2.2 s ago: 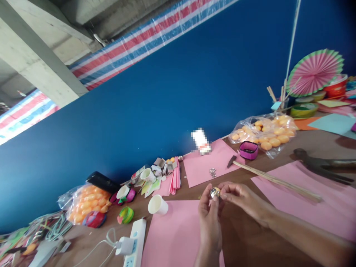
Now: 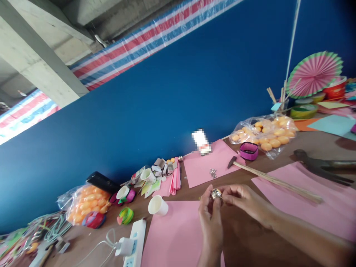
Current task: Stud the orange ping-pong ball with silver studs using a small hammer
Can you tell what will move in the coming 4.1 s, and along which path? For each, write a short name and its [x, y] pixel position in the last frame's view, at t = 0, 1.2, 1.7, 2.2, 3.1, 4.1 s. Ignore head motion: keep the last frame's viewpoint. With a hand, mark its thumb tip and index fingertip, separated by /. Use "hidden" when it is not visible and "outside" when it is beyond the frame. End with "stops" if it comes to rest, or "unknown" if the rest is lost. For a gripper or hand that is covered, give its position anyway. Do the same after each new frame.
orange ping-pong ball with silver studs: [216, 195] [217, 196] [218, 196] [218, 196] [219, 195] [223, 199]
left hand: [218, 198]/[210, 187] [219, 199]/[212, 188] [220, 201]/[214, 188] [220, 200]/[214, 188] [218, 198]/[214, 187] [221, 203]/[218, 192]
right hand: [223, 195]/[227, 204] [224, 196]/[225, 205] [224, 196]/[226, 202] [227, 197]/[229, 203] [226, 193]/[225, 195] [227, 205]/[223, 195]

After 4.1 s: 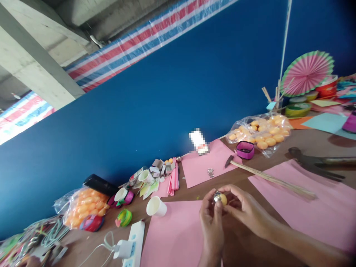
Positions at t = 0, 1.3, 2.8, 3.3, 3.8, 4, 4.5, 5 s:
orange ping-pong ball with silver studs: [220, 199] [203, 213] [213, 200] stops
left hand: [218, 202]/[215, 191] [199, 211]/[192, 200] [207, 203]/[206, 192] [211, 204]/[207, 192] stops
right hand: [224, 204]/[220, 194] [214, 169]/[215, 172] [223, 191]/[223, 195] [221, 200]/[223, 203] [220, 201]/[223, 207] stops

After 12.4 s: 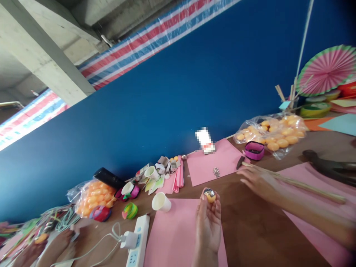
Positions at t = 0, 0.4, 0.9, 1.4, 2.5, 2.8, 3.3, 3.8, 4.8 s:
orange ping-pong ball with silver studs: [210, 196] [206, 203] [206, 203] [212, 199] [220, 195] [220, 195] [221, 195] [222, 196] [224, 197]
left hand: [207, 195]/[209, 190] [199, 202]/[198, 192] [203, 204]/[199, 193] [208, 201]/[206, 193] [218, 200]/[213, 191] [218, 200]/[213, 191] [218, 200]/[212, 190] [221, 201]/[215, 189] [222, 202]/[218, 189]
right hand: [244, 174]/[239, 178] [223, 169]/[221, 175] [222, 171]/[221, 172] [226, 183]/[227, 183] [228, 196]/[230, 200] [229, 196]/[231, 201] [229, 196]/[231, 202] [228, 198]/[232, 206] [232, 199]/[234, 205]

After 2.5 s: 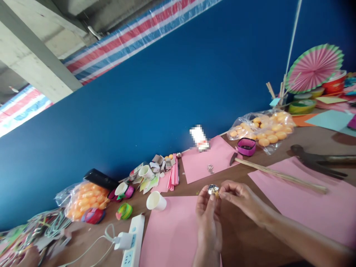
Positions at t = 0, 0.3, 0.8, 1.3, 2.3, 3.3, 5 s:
small hammer with light wooden handle: [274, 174] [274, 174] [274, 174] [274, 174] [274, 174] [274, 174] [243, 191]
left hand: [211, 197]/[207, 188] [212, 196]/[207, 188] [212, 196]/[206, 187] [214, 197]/[208, 186] [215, 198]/[212, 186] [215, 197]/[210, 185] [204, 190]/[203, 184]
right hand: [221, 192]/[223, 196] [221, 192]/[224, 197] [222, 192]/[224, 198] [221, 194]/[224, 201] [225, 195]/[226, 201] [223, 191]/[221, 190] [260, 204]/[249, 189]

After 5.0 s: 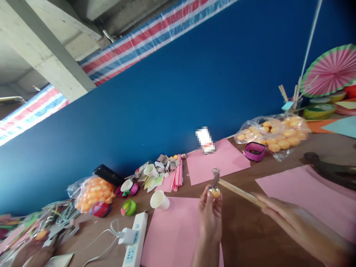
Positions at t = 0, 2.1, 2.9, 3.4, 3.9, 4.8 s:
orange ping-pong ball with silver studs: [215, 193] [212, 190] [209, 197] [211, 198] [198, 204] [210, 199]
small hammer with light wooden handle: [250, 198] [254, 194] [277, 179] [284, 183] stops
left hand: [209, 193]/[208, 187] [209, 194]/[204, 183] [204, 200]/[204, 193] [207, 200]/[206, 194] [195, 206]/[194, 202] [206, 200]/[205, 194]
right hand: [268, 212]/[257, 196] [270, 213]/[258, 198] [285, 182]/[270, 173] [251, 179]/[244, 172] [220, 175]/[218, 177] [226, 190]/[228, 192]

